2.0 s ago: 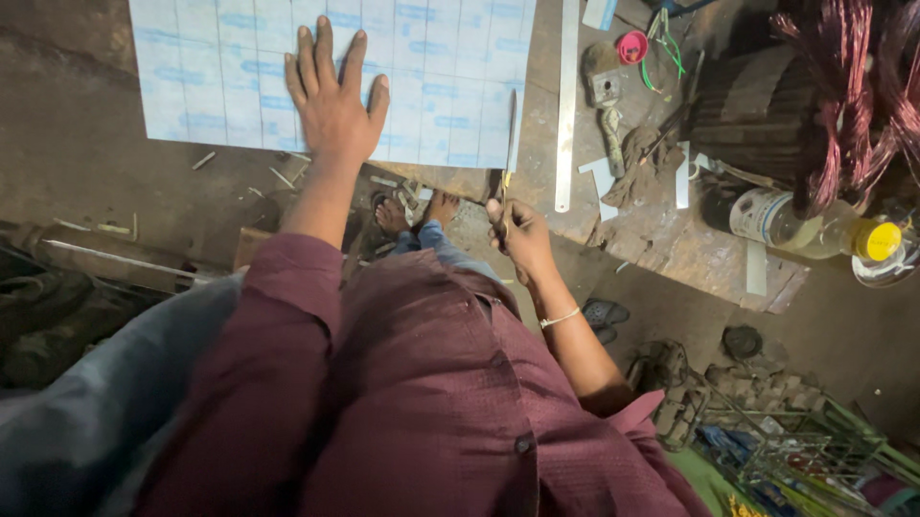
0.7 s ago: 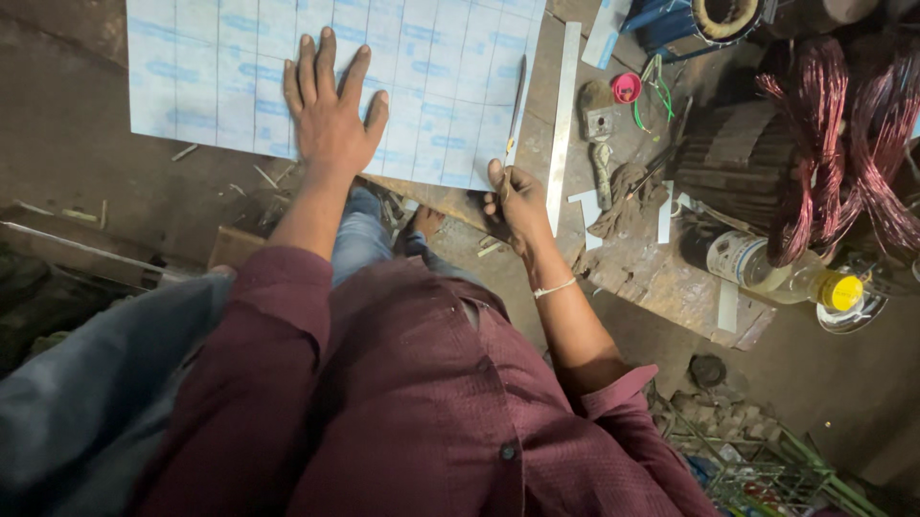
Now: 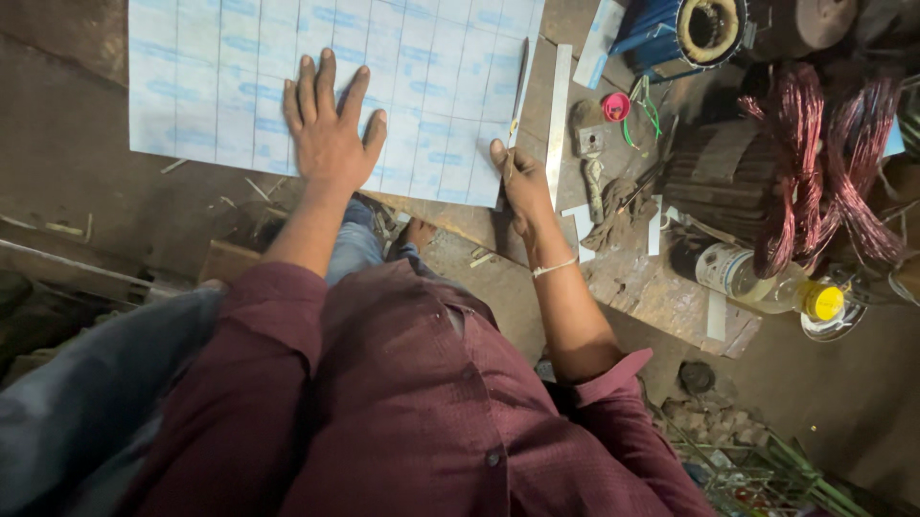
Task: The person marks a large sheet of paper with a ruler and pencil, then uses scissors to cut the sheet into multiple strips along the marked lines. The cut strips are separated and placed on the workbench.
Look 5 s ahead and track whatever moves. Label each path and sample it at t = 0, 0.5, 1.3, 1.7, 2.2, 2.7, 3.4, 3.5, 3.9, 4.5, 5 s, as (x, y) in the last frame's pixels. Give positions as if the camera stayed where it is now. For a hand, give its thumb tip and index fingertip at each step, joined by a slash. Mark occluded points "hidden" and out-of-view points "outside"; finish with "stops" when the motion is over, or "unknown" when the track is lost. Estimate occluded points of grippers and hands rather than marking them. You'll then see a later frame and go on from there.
large scissors with brass handles: (515, 126) (522, 95) (532, 56) (535, 47) (542, 47) (552, 228) (531, 234) (523, 233) (496, 233) (461, 215) (467, 228)
blue-printed paper sheet with ruled lines: (333, 89) (333, 89) (333, 89) (333, 89) (337, 71) (413, 58) (308, 15) (344, 9) (382, 22) (369, 41) (395, 58)
left hand: (381, 113)/(365, 67) (380, 117)/(364, 72) (381, 116)/(366, 72) (385, 116)/(369, 71) (378, 120)/(359, 74) (229, 92)/(175, 78) (300, 132)/(261, 126) (378, 165)/(383, 159) (361, 129)/(354, 71) (334, 127)/(345, 81) (371, 151)/(366, 116)
right hand: (493, 140)/(488, 157) (504, 113)/(497, 126) (513, 72)/(510, 94) (515, 57)/(517, 84) (520, 62)/(532, 89) (531, 254)/(540, 271) (512, 261)/(525, 277) (506, 262)/(517, 276) (493, 265)/(494, 279) (455, 243)/(453, 254) (464, 259)/(465, 274)

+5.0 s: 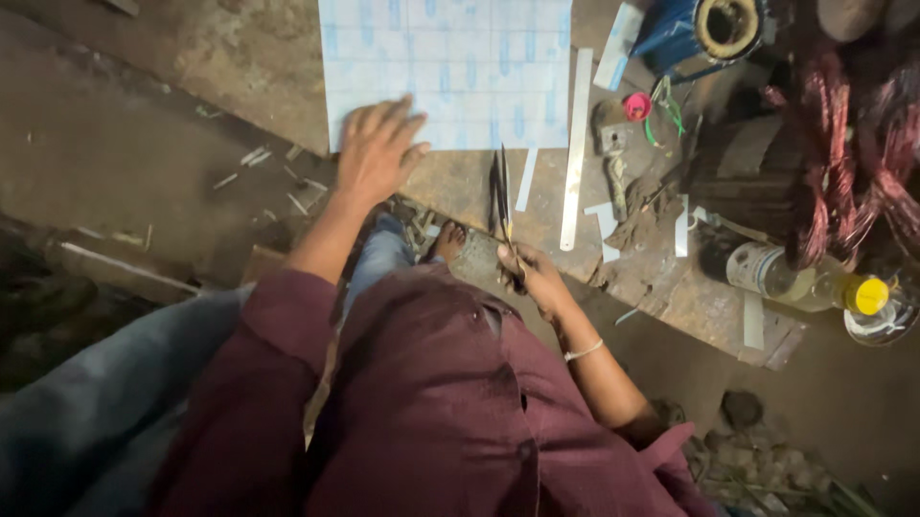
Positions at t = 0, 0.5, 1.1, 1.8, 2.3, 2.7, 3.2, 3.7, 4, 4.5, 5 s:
large scissors with brass handles: (506, 223) (498, 203) (495, 209) (496, 188) (498, 157) (498, 137) (499, 120) (499, 100) (500, 83) (502, 57) (504, 16)
left hand: (419, 153)/(416, 122) (393, 107)/(366, 62) (394, 105)/(367, 61) (396, 107)/(369, 60) stops
right hand: (503, 251)/(503, 269) (490, 226)/(492, 248) (483, 235)/(489, 255) (484, 210)/(488, 232) (488, 177)/(491, 202) (490, 158)/(492, 183) (485, 134)/(491, 161) (481, 116)/(486, 146) (482, 98)/(490, 131) (484, 73)/(495, 107) (490, 31)/(493, 67)

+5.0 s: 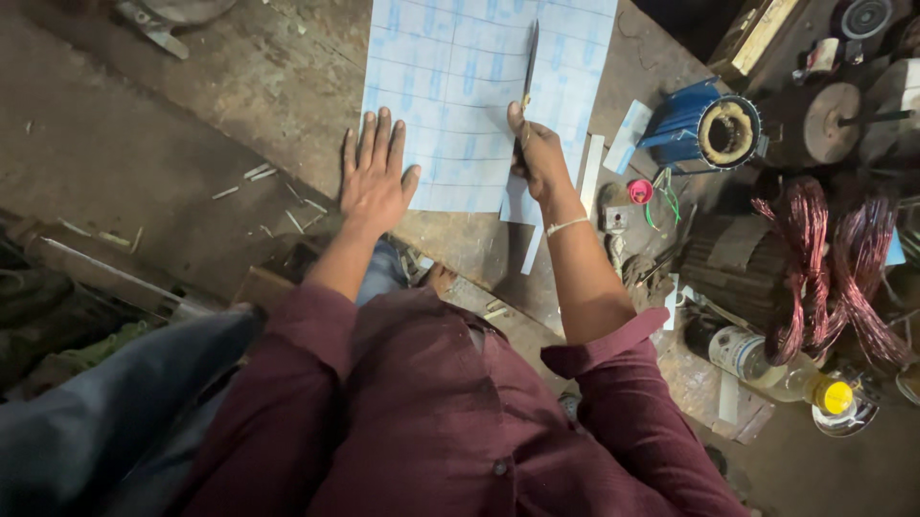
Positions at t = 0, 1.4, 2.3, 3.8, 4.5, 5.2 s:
large scissors with brass handles: (526, 98) (537, 34) (543, 5) (486, 295) (451, 259) (453, 260)
blue-printed paper sheet with ruled lines: (474, 92) (474, 92) (474, 92) (440, 125) (445, 139) (445, 139)
left hand: (418, 169)/(398, 121) (421, 166)/(401, 117) (422, 164)/(402, 117) (390, 166)/(371, 128) stops
right hand: (511, 110)/(509, 140) (519, 42)/(520, 80) (523, 9)/(525, 47) (487, 323)/(488, 338) (444, 284)/(446, 299) (443, 285)/(450, 303)

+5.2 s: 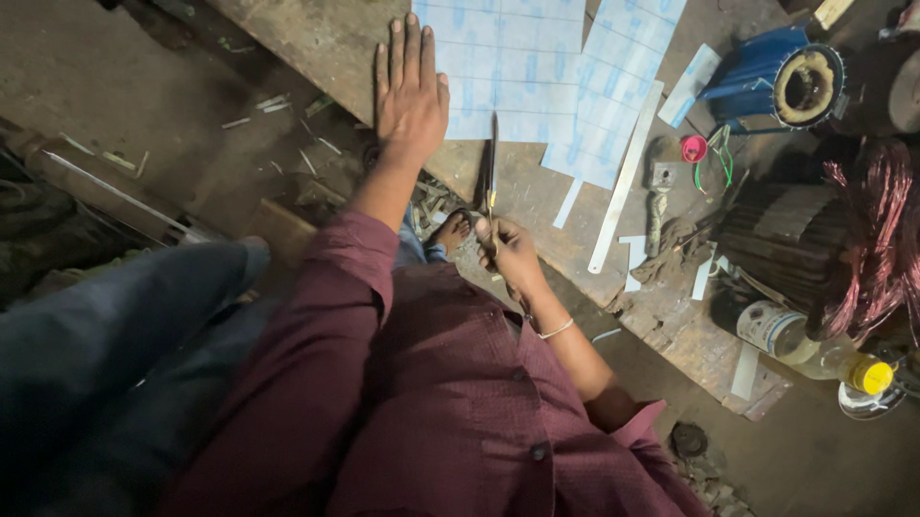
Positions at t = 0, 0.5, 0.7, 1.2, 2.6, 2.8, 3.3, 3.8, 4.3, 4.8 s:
large scissors with brass handles: (492, 194) (495, 162) (498, 152) (501, 129) (506, 50) (506, 40) outside outside outside outside
right hand: (479, 219)/(481, 240) (486, 184)/(485, 208) (486, 177)/(487, 199) (487, 153)/(487, 176) (487, 68)/(496, 103) (489, 53)/(495, 90) (491, 12)/(498, 52) outside/(499, 22) outside outside

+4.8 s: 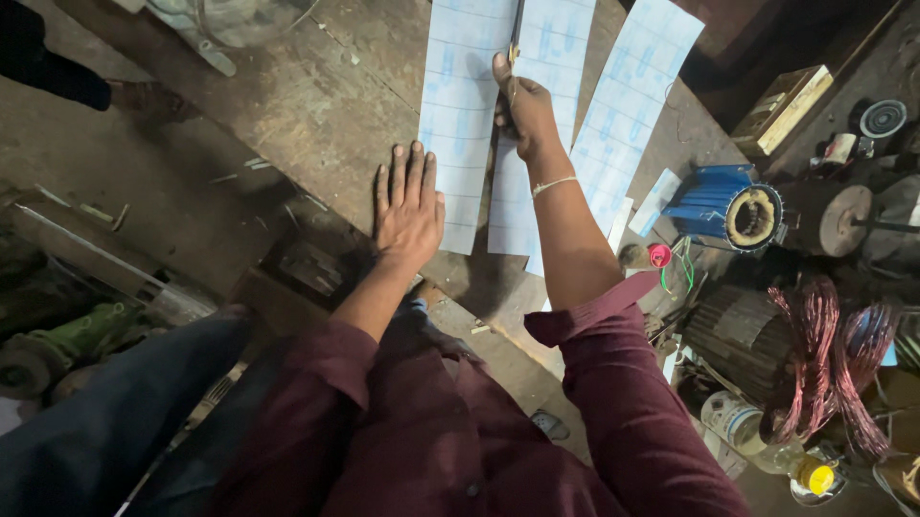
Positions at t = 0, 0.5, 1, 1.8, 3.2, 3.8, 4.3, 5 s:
large scissors with brass handles: (513, 55) (514, 38) (517, 18) (560, 229) (562, 323) (640, 292) (671, 298) (596, 395)
blue-printed paper sheet with ruled lines: (460, 109) (460, 109) (460, 109) (468, 110) (424, 132) (498, 215) (525, 226) (582, 218)
wide blue-printed paper strip: (552, 93) (552, 93) (552, 93) (557, 185) (547, 372) stops
left hand: (440, 195)/(428, 153) (440, 194)/(429, 152) (439, 192)/(429, 150) (419, 209)/(404, 159) (500, 227)/(497, 236) (509, 299)/(514, 278) (578, 306)/(567, 262) (660, 357)/(647, 302)
right hand: (496, 62)/(500, 99) (497, 43)/(503, 79) (499, 21)/(504, 63) (535, 258)/(552, 261) (539, 347)/(541, 361) (605, 320)/(586, 314) (616, 330)/(619, 328) (561, 467)/(549, 425)

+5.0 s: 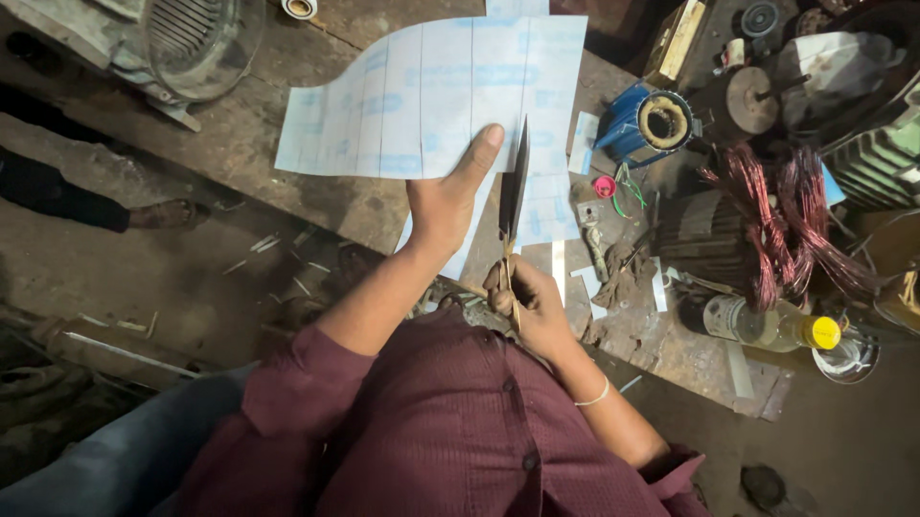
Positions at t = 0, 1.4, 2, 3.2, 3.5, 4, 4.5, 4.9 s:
large scissors with brass handles: (510, 237) (536, 225) (544, 212) (504, 246) (518, 236) (527, 224) (536, 217) (537, 196)
blue-printed paper sheet with ruled lines: (438, 101) (461, 131) (435, 143) (419, 106) (437, 117) (444, 133) (461, 135) (405, 116)
left hand: (495, 137)/(481, 113) (475, 171)/(461, 140) (479, 183)/(467, 164) (485, 141)/(475, 133) (499, 159)/(482, 140) (507, 179)/(491, 163) (471, 165)/(472, 156) (472, 162)/(459, 149)
right hand: (495, 299)/(495, 293) (510, 277)/(515, 287) (518, 259)/(517, 264) (479, 292)/(504, 303) (497, 287)/(498, 290) (501, 273)/(501, 277) (506, 261)/(512, 272) (518, 236)/(512, 254)

